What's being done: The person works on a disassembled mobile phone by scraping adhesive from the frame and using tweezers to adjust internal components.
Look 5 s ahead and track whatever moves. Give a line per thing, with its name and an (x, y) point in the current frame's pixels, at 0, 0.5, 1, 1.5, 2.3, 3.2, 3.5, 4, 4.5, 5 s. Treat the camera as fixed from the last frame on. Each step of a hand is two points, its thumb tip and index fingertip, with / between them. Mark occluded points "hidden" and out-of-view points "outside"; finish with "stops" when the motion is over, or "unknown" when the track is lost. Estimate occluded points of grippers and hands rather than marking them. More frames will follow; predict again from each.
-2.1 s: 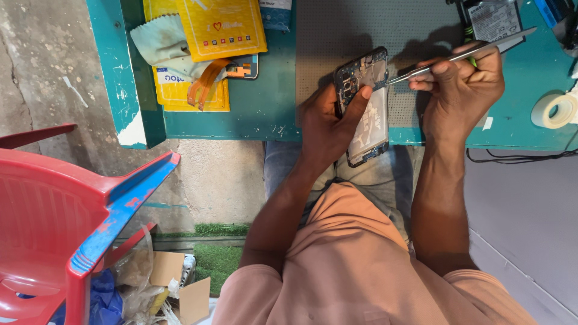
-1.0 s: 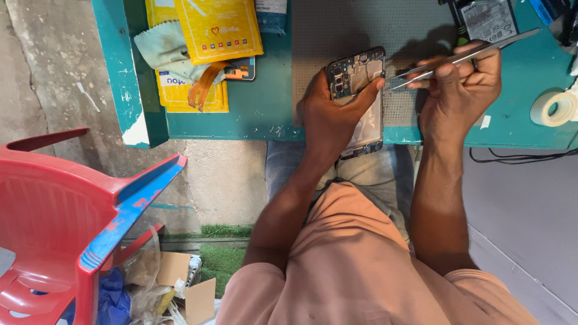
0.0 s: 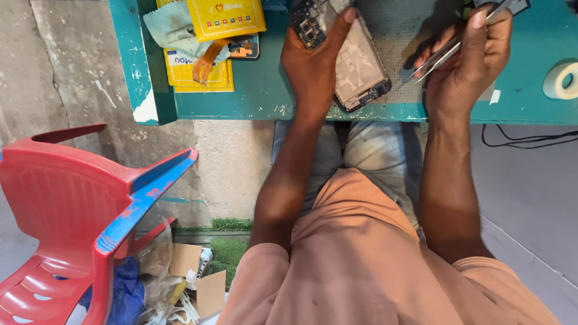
disassembled phone frame: (343, 50) (343, 54) (341, 51) (342, 47) (352, 38) (353, 38) stops
long metal tweezers: (462, 38) (478, 109) (494, 185) (484, 110) outside (483, 10) stops
left hand: (352, 17)/(333, 11) (351, 22)/(332, 15) (351, 20)/(331, 17) (355, 17)/(332, 19) (363, 7)/(347, 12) (362, 10)/(346, 14) (361, 11)/(348, 13) (361, 11)/(349, 16) (360, 12)/(345, 20) (358, 13)/(346, 20)
right hand: (483, 17)/(468, 30) (457, 172)/(446, 167) (436, 167)/(420, 168) (417, 147)/(428, 142) (375, 13)/outside (380, 11)/outside (379, 12)/(376, 1) (383, 7)/(375, 1) stops

